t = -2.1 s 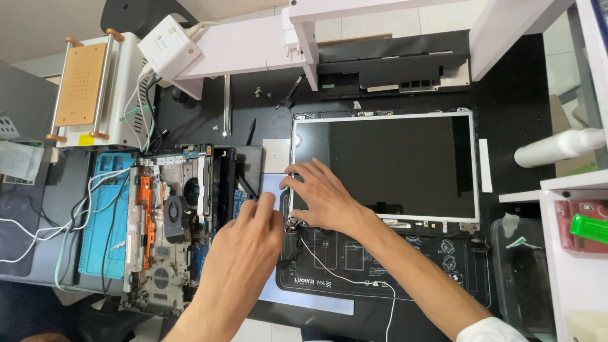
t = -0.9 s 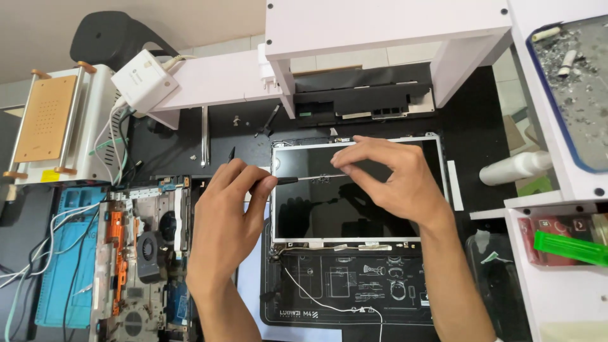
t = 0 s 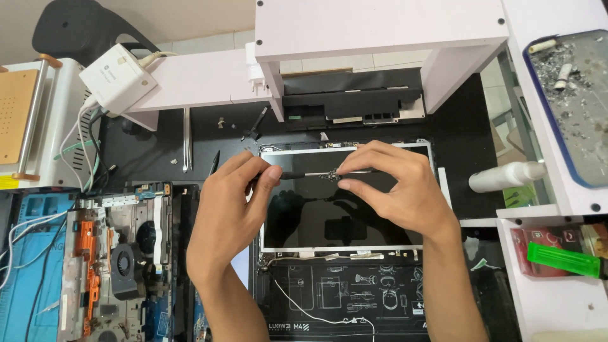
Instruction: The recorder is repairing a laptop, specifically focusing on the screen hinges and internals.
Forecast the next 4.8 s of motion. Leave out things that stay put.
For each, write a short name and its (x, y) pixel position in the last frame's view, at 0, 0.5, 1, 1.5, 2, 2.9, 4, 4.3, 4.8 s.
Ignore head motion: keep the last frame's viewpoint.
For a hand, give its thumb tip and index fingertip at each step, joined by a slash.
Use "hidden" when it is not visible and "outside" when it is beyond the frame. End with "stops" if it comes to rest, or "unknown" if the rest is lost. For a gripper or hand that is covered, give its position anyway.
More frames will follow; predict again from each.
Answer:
black-handled precision screwdriver: (302, 175) (306, 175) (307, 175) (305, 173) (304, 173) (312, 175) (269, 178) stops
left hand: (279, 168)/(271, 174) (281, 170)/(273, 176) (286, 171)/(277, 175) (284, 173)/(275, 173) (283, 171)/(274, 171) (296, 172)/(284, 176) (241, 177)/(234, 179) stops
right hand: (344, 185)/(343, 170) (343, 182)/(344, 168) (340, 181)/(341, 169) (343, 181)/(347, 167) (345, 177)/(345, 168) (332, 179)/(338, 170) (362, 158)/(357, 150) (358, 160)/(354, 153) (346, 170)/(352, 158)

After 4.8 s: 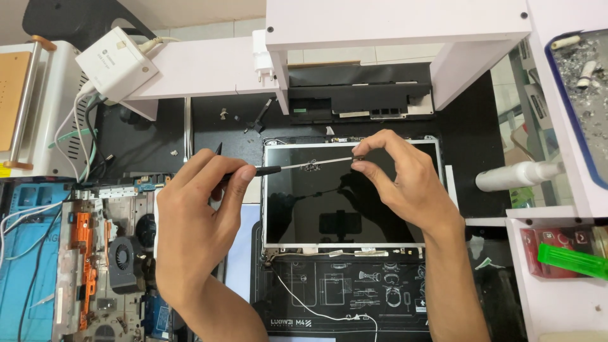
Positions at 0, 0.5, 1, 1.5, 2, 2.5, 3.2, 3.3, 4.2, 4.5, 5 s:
black-handled precision screwdriver: (279, 169) (278, 168) (279, 165) (276, 170) (238, 256) (238, 266) (258, 243) (255, 250) (261, 236) stops
left hand: (252, 168)/(243, 170) (251, 167)/(242, 167) (251, 164)/(242, 166) (251, 175)/(242, 168) (236, 261)/(222, 267) (234, 271)/(224, 272) (246, 290)/(255, 260) (263, 275)/(236, 270) (244, 289)/(244, 272) (248, 289)/(242, 275) (253, 285)/(250, 269)
right hand: (356, 165)/(362, 153) (364, 156)/(367, 148) (364, 152)/(364, 145) (361, 158)/(361, 151) (283, 229)/(274, 195) (270, 247)/(260, 218) stops

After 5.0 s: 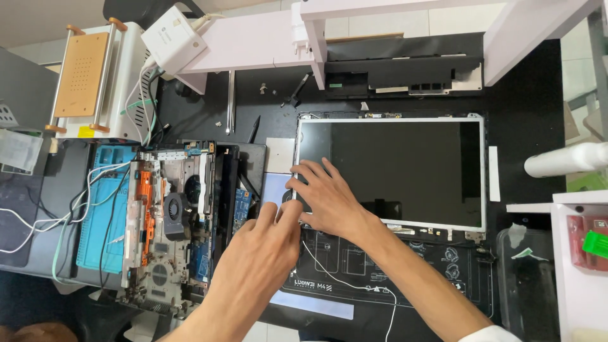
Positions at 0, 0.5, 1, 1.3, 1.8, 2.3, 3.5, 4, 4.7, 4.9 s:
black-handled precision screwdriver: (289, 199) (289, 201) (287, 200) (288, 200) (262, 223) (269, 223) (271, 216) stops
left hand: (278, 244)/(276, 229) (274, 247)/(273, 231) (272, 243)/(265, 236) (273, 242)/(268, 234) (239, 242)/(241, 231) (265, 241)/(260, 244) (307, 269)/(305, 256) (289, 268)/(290, 261) (299, 266)/(300, 259) (301, 264)/(303, 256)
right hand: (300, 213)/(291, 187) (298, 216)/(291, 187) (299, 217)/(290, 188) (300, 217)/(291, 188) (300, 219)/(292, 186) (326, 203)/(313, 164) (367, 202)/(369, 175) (303, 272)/(307, 252) (309, 260)/(311, 258) (309, 261)/(310, 258)

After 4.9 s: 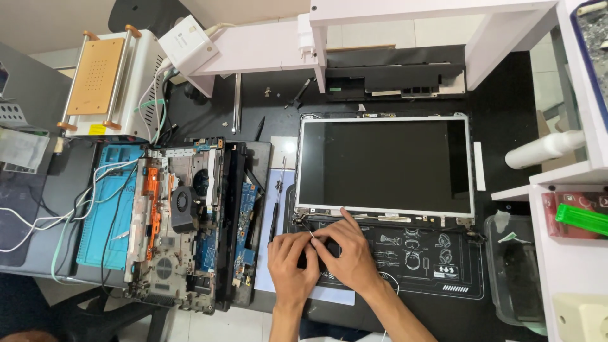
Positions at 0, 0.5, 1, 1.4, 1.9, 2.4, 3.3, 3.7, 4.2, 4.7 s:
left hand: (309, 244)/(310, 235) (316, 250)/(316, 234) (309, 240)/(309, 229) (304, 240)/(305, 230) (305, 240)/(307, 229) (304, 237)/(301, 229) (295, 228)/(293, 218) stops
right hand: (317, 240)/(317, 237) (322, 237)/(319, 232) (320, 240)/(316, 233) (319, 240)/(310, 223) (319, 239)/(314, 228) (389, 243)/(386, 231) (479, 244)/(481, 226) (480, 244)/(473, 228) stops

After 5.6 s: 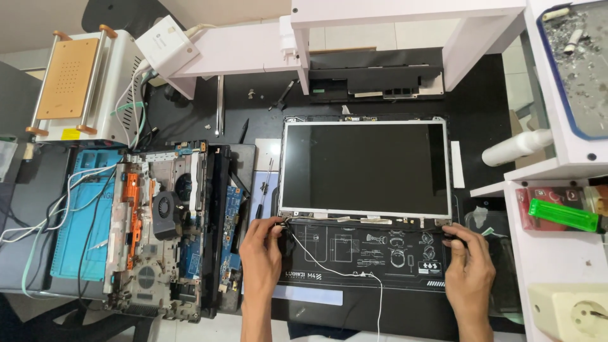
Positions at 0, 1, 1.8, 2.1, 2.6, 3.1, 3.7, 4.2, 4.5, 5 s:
black cooling fan with copper heat pipe: (165, 214) (165, 214) (165, 214) (165, 214) (167, 218) (163, 218) (232, 154) (198, 202) (202, 203) (184, 197)
laptop bottom case with orange bracket: (157, 230) (157, 230) (157, 230) (152, 239) (153, 237) (158, 238) (139, 235) (193, 230) (217, 228) (248, 225)
left hand: (275, 226)/(279, 220) (277, 212)/(268, 200) (154, 306)/(135, 308) (150, 306)/(130, 305) (155, 308)/(128, 304) (155, 316)/(125, 320) (114, 315)/(120, 303) unknown
right hand: (455, 237)/(448, 227) (433, 210)/(459, 184) (235, 179)/(233, 158) (173, 249)/(148, 194) (175, 246)/(144, 193) (167, 248)/(147, 191) (225, 187)/(231, 123) (200, 229)/(183, 175) (207, 233)/(186, 178) (411, 168)/(425, 151)

